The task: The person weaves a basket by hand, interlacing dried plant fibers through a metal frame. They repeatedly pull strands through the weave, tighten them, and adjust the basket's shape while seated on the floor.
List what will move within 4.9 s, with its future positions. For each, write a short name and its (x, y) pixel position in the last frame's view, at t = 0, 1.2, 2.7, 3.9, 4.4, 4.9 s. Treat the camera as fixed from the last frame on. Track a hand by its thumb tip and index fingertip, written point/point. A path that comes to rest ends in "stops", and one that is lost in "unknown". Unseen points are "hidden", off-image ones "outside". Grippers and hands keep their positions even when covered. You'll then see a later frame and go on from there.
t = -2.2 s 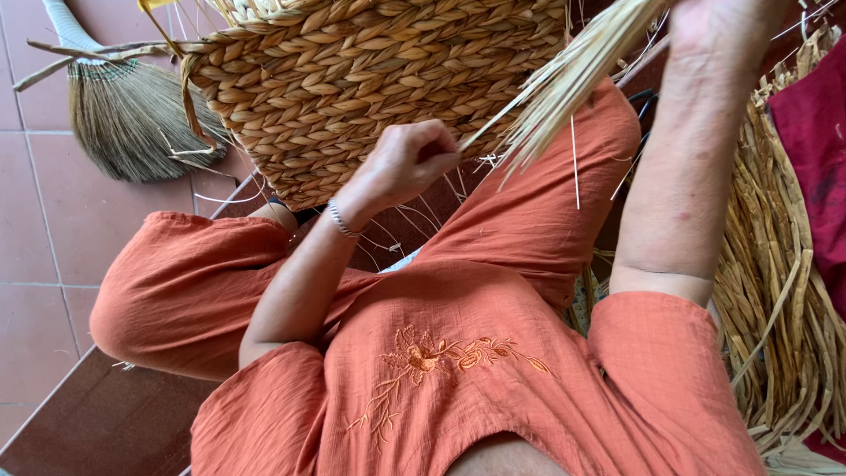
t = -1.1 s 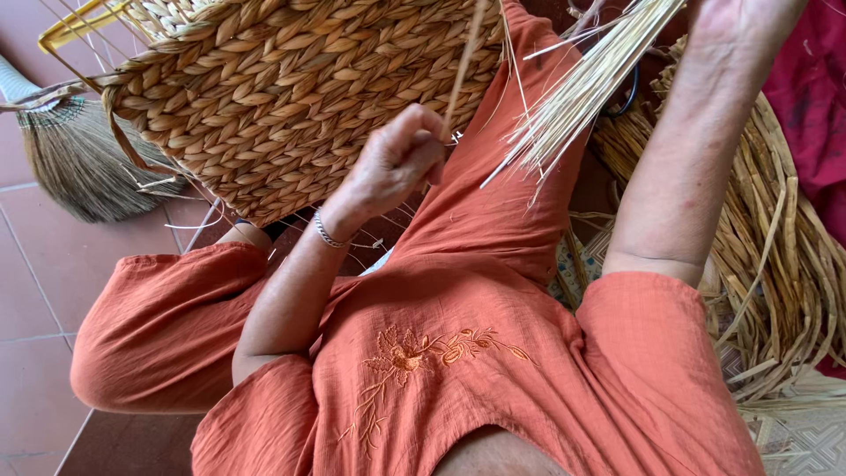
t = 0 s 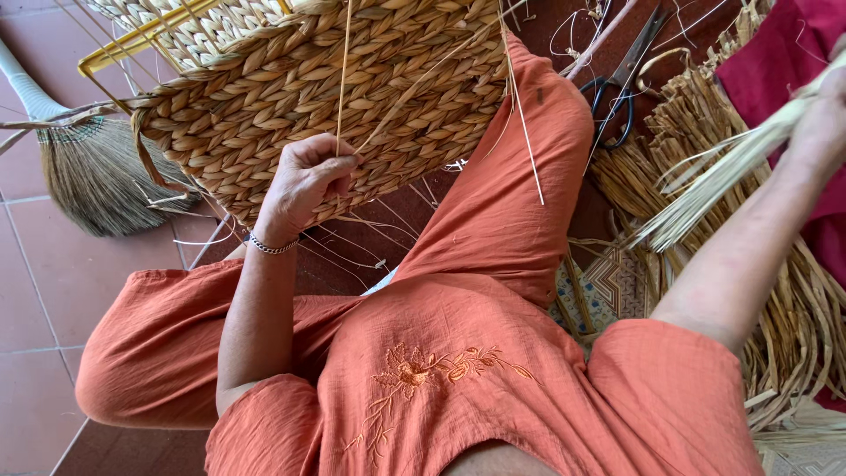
woven basket on yellow metal frame: (324, 93) (324, 93) (324, 93) (218, 133) (210, 137) (259, 106)
single thin pale reed: (345, 73) (376, 65) (250, 201) (257, 219) (269, 197) hidden
left hand: (353, 159)/(357, 160) (375, 174)/(377, 158) (161, 153)/(165, 149) (164, 142)/(159, 133) (182, 129)/(173, 117) (145, 69)/(139, 67)

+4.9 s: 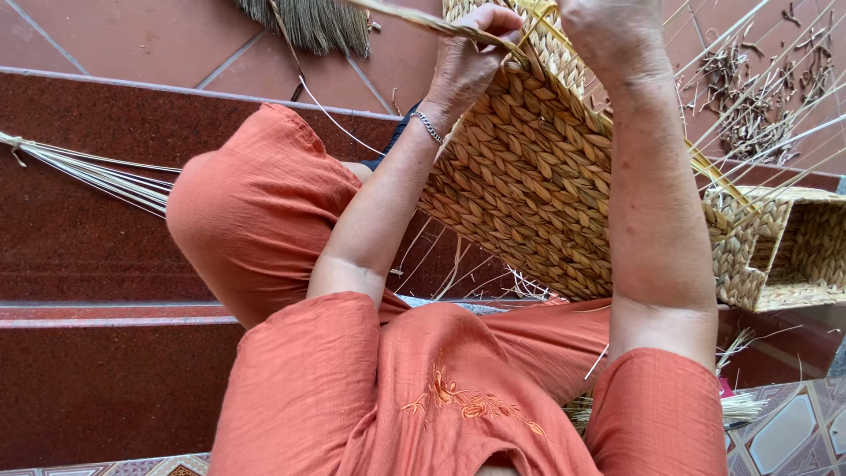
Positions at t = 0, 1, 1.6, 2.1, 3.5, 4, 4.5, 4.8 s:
woven basket on yellow metal frame: (555, 178) (559, 174) (556, 179) (556, 181) (564, 185) (564, 191) (565, 198) (561, 186)
left hand: (519, 34)/(519, 28) (478, 39)/(487, 28) (507, 52)/(501, 48) (509, 58)/(512, 52) (527, 45)/(532, 55) (519, 37)/(522, 32) (521, 48)/(514, 28) (506, 36)/(508, 31)
right hand: (559, 2)/(570, 5) (555, 6)/(553, 10) (522, 44)/(521, 42) (507, 25)/(513, 11) (556, 52)/(545, 43) (552, 51)/(549, 55) (533, 82)/(523, 57) (587, 133)/(612, 140)

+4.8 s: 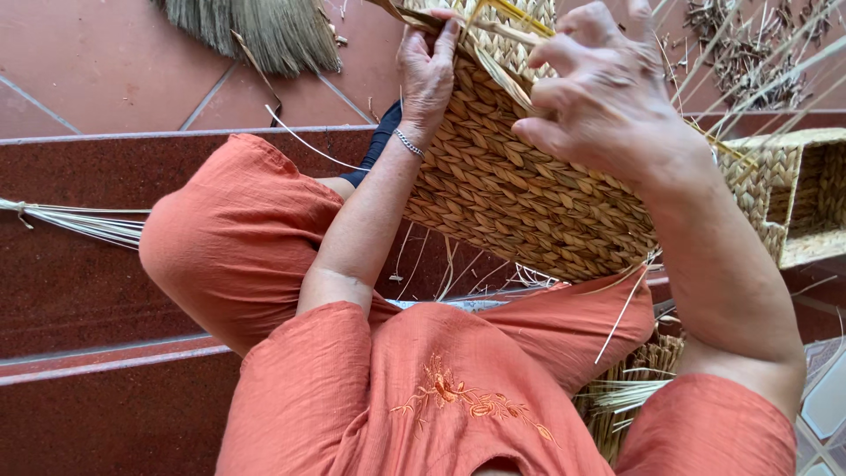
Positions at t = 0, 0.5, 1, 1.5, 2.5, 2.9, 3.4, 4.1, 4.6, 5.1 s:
woven basket on yellow metal frame: (535, 165) (547, 186) (464, 151) (463, 148) (587, 195) (545, 165) (546, 166) (552, 162) (555, 169) (569, 166)
dried brown fiber strand: hidden hidden hidden hidden (616, 143) (650, 192) (530, 51) (654, 184) (645, 184) (624, 191)
left hand: (451, 27)/(452, 22) (430, 31)/(426, 37) (357, 11)/(361, 13) outside (434, 9)/(451, 18) (456, 24)/(464, 15) outside (414, 12)/outside (468, 53)/(472, 41) (511, 28)/(496, 13)
right hand: (536, 107)/(564, 109) (726, 198)/(742, 215) unknown

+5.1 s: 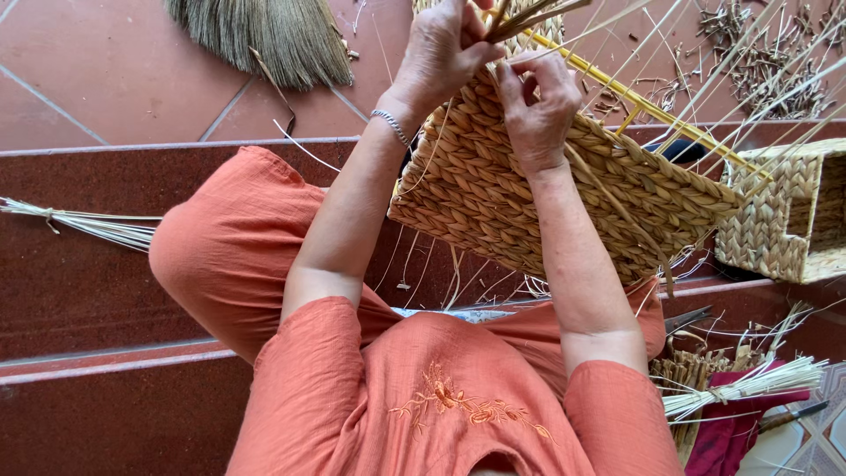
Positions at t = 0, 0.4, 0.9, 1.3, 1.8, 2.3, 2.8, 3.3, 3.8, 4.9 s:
dried brown fiber strand: (608, 196) (641, 216) (628, 217) (632, 218) hidden hidden hidden hidden hidden hidden
left hand: (497, 43)/(481, 29) (510, 69)/(503, 56) (487, 50)/(480, 43) (508, 28)/(514, 20) (508, 86)/(530, 66) (529, 66)/(521, 56) (527, 48)/(527, 16) (543, 50)/(546, 53) (523, 92)/(552, 71) (533, 53)/(535, 44)
right hand: (508, 60)/(511, 65) (532, 47)/(540, 46) (514, 73)/(531, 80) (515, 116)/(549, 103) (585, 52)/(585, 52) (560, 82)/(572, 70) (551, 99)/(559, 106) (543, 118)/(553, 110) (564, 87)/(567, 77) (547, 87)/(569, 100)

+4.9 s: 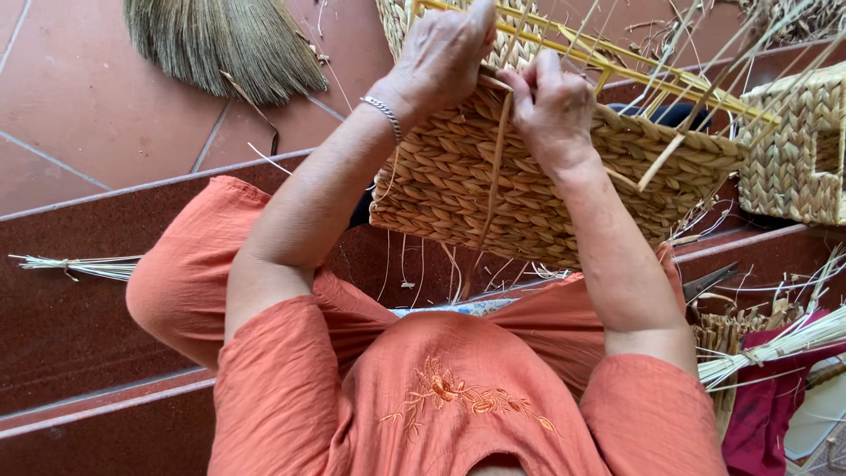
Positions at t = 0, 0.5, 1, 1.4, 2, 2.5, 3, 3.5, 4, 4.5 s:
woven basket on yellow metal frame: (535, 159) (543, 157) (535, 165) (538, 163) (540, 160) (545, 166) (550, 161) stops
left hand: (482, 34)/(482, 24) (492, 39)/(492, 35) (504, 93)/(487, 77) (509, 57)/(502, 49) (502, 31)/outside (492, 79)/(518, 60) (513, 55)/(508, 49) (527, 72)/(534, 60) (527, 63)/(529, 51) (530, 76)/(524, 65)
right hand: (501, 67)/(529, 77) (533, 113)/(538, 115) (590, 51)/(594, 51) (562, 73)/(576, 62) (591, 117)/(604, 127) (702, 149)/(706, 142) (537, 54)/(531, 55) (528, 96)/(527, 84) (562, 70)/(562, 60) (549, 66)/(563, 62)

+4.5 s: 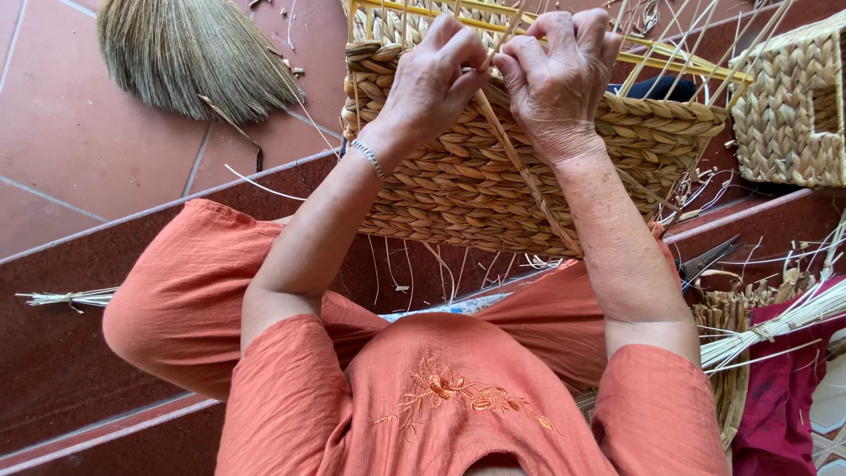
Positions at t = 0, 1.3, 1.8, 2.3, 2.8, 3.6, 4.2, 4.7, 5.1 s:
woven basket on yellow metal frame: (522, 148) (525, 156) (503, 162) (458, 136) (466, 141) (527, 166) (519, 147) stops
dried brown fiber strand: hidden hidden hidden hidden hidden (655, 220) (639, 179) (608, 168) (585, 161)
left hand: (485, 70)/(476, 62) (480, 49)/(480, 52) (454, 37)/(462, 32) (392, 15)/(398, 12) (408, 15)/(411, 13) (463, 64)/(454, 67) (467, 38)/(455, 21) (483, 43)/(495, 35) (505, 88)/(481, 64)
right hand: (501, 59)/(514, 52) (501, 81)/(525, 87) (735, 211)/(731, 214) (677, 281)/(677, 277) (628, 303)/(626, 307) (522, 95)/(526, 99) (492, 72)/(510, 66) (539, 111)/(546, 105) (558, 61)/(559, 61)

